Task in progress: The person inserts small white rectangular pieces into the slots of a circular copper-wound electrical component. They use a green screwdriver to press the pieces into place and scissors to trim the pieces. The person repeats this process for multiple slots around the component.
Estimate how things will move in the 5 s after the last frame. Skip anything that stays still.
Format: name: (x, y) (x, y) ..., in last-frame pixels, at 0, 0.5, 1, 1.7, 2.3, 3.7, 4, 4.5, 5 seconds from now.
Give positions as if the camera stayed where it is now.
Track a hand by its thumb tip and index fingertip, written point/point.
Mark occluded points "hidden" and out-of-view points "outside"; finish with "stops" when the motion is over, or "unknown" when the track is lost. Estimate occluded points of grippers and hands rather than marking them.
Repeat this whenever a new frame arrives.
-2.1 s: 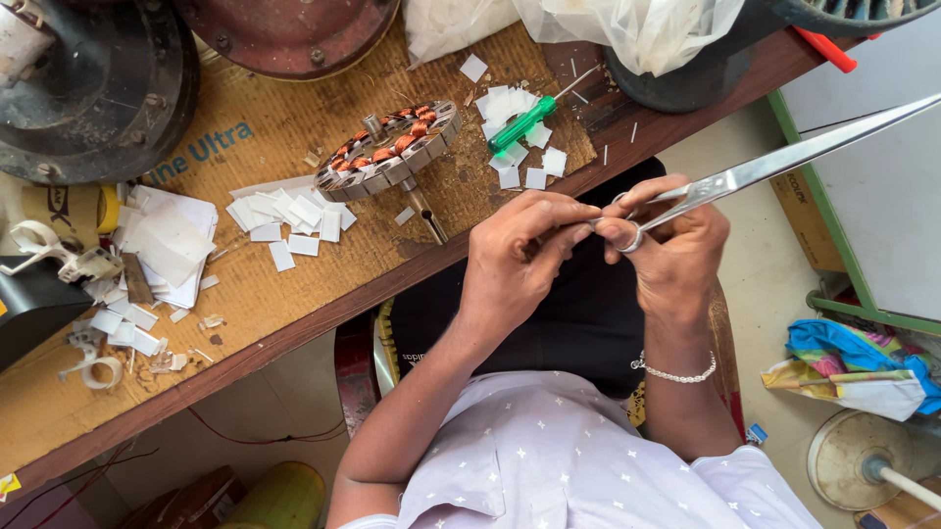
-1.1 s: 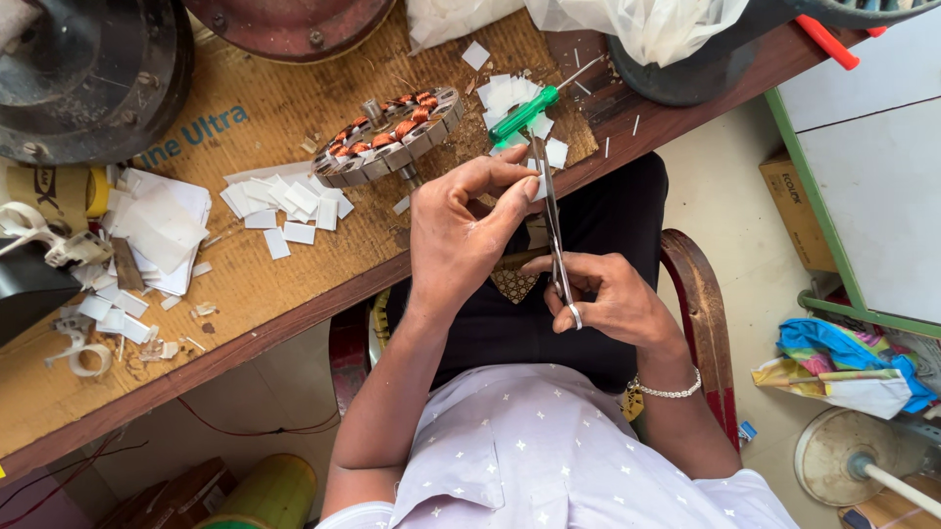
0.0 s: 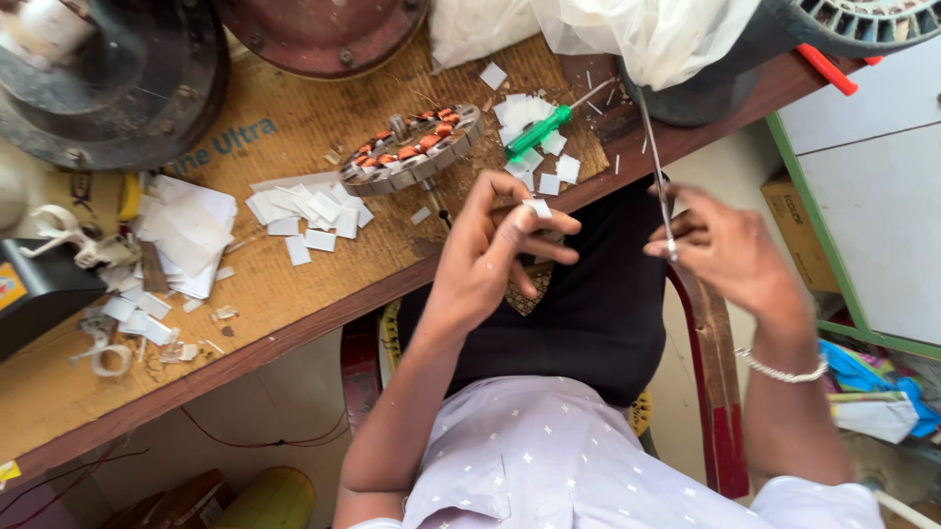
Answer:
metal scissors: (656, 165) (686, 125) (658, 96) (632, 91) stops
small white rectangular piece: (537, 209) (553, 240) (556, 265) (551, 268) (532, 263) (554, 279) (522, 285) (530, 272) (519, 287)
left hand: (526, 207)/(529, 207) (543, 245)/(541, 238) (547, 267)/(541, 259) (541, 275)/(541, 261) (523, 269)/(519, 262) (545, 292)/(545, 276) (527, 289)/(516, 287) (521, 276)/(517, 267) (513, 300)/(508, 281)
right hand: (656, 247)/(661, 197) (710, 194)/(732, 171) (707, 132)/(696, 109) (559, 266)/(561, 255) (535, 266)/(540, 244) (541, 273)/(564, 263) (534, 300)/(540, 277) (528, 279)/(539, 256) (529, 274)/(532, 275)

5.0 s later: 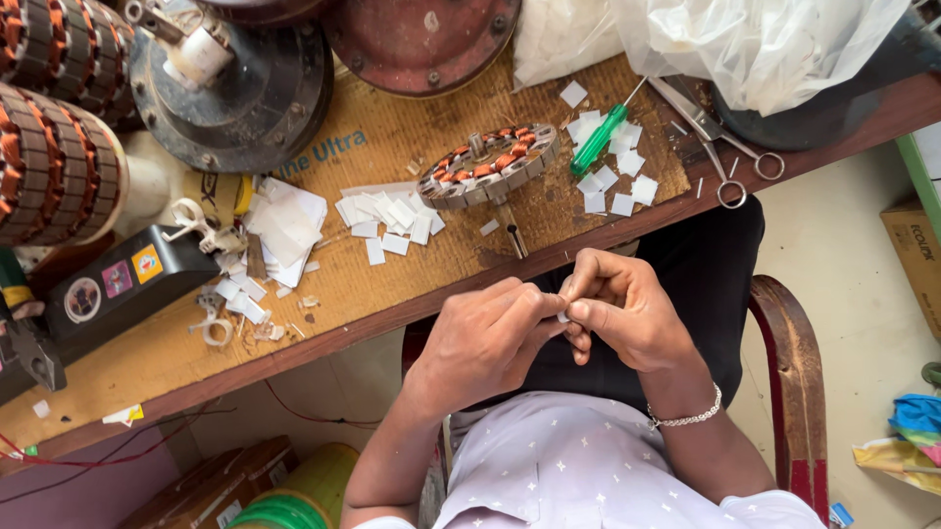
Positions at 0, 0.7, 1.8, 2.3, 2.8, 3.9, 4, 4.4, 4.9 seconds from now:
small white rectangular piece: (563, 316) (545, 195) (499, 201) (514, 165) (498, 176) hidden hidden hidden hidden
circular copper-wound stator: (488, 166) (488, 171) (487, 159) (489, 164) (490, 172) (524, 181) (523, 179) (524, 168) (515, 166)
left hand: (556, 329)/(553, 310) (487, 200)/(489, 147) (478, 178)/(477, 123) (489, 178)/(486, 138) (500, 192)/(499, 137) (509, 208)/(491, 193) (507, 206)/(488, 193) (498, 194)/(483, 186) (491, 192)/(480, 178)
right hand: (574, 303)/(576, 305) (548, 195)/(560, 186) (508, 189)/(515, 186) (522, 164)/(531, 159) (523, 175)/(506, 169) (566, 201)/(534, 192) (567, 203)/(532, 194) (558, 197)/(528, 184) (541, 189)/(515, 183)

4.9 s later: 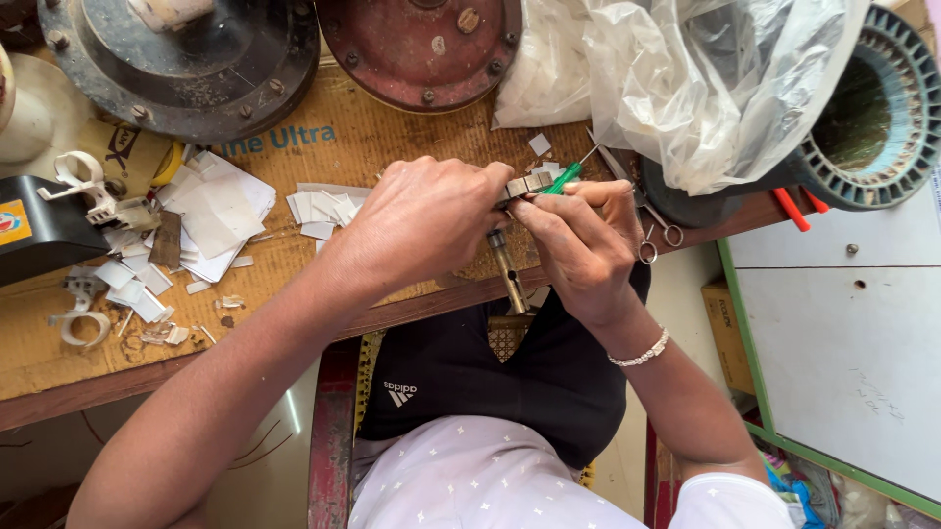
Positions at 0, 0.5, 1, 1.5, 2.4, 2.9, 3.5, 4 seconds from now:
circular copper-wound stator: (509, 190) (483, 234) (488, 254) (488, 251) (488, 229) (493, 210) (512, 198) (511, 202)
green screwdriver: (568, 176) (568, 176) (568, 176) (568, 176) (568, 176) (568, 176) (571, 183) (645, 150)
left hand: (487, 209)/(479, 193) (490, 269)/(476, 205) (495, 281)/(475, 248) (492, 291)/(488, 261) (495, 246)/(471, 207) (496, 225)/(498, 184) (523, 216)/(518, 167) (511, 222)/(511, 180)
right hand: (535, 215)/(521, 204) (488, 256)/(500, 201) (497, 282)/(507, 238) (506, 281)/(514, 247) (509, 258)/(534, 207) (517, 224)/(513, 217) (605, 180)/(586, 163) (621, 152)/(636, 132)

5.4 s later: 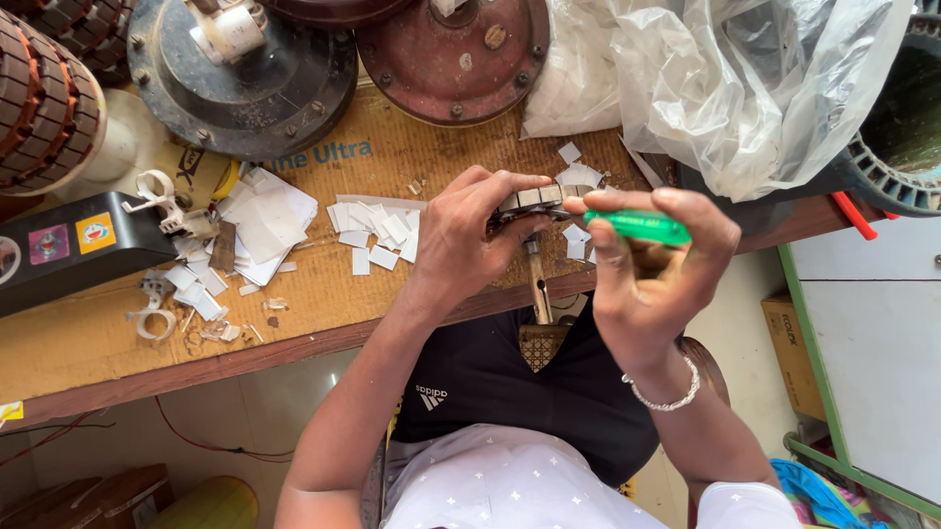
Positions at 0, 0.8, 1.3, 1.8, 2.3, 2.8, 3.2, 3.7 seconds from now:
circular copper-wound stator: (518, 206) (521, 188) (530, 208) (529, 207) (539, 209) (546, 208) (543, 201) (532, 204)
green screwdriver: (615, 223) (623, 172) (642, 187) (629, 188) (626, 213) (650, 210) (654, 205) (662, 184)
left hand: (545, 220)/(542, 178) (532, 202)/(526, 158) (537, 224)/(530, 183) (541, 227)/(528, 182) (557, 221)/(552, 188) (565, 222)/(564, 186) (554, 217)/(556, 183) (549, 232)/(542, 173)
right hand: (592, 216)/(658, 196) (602, 183)/(618, 146) (623, 201)/(637, 164) (603, 201)/(615, 166) (597, 213)/(615, 178) (632, 212)/(653, 171) (641, 207)/(662, 170) (660, 186)/(672, 146)

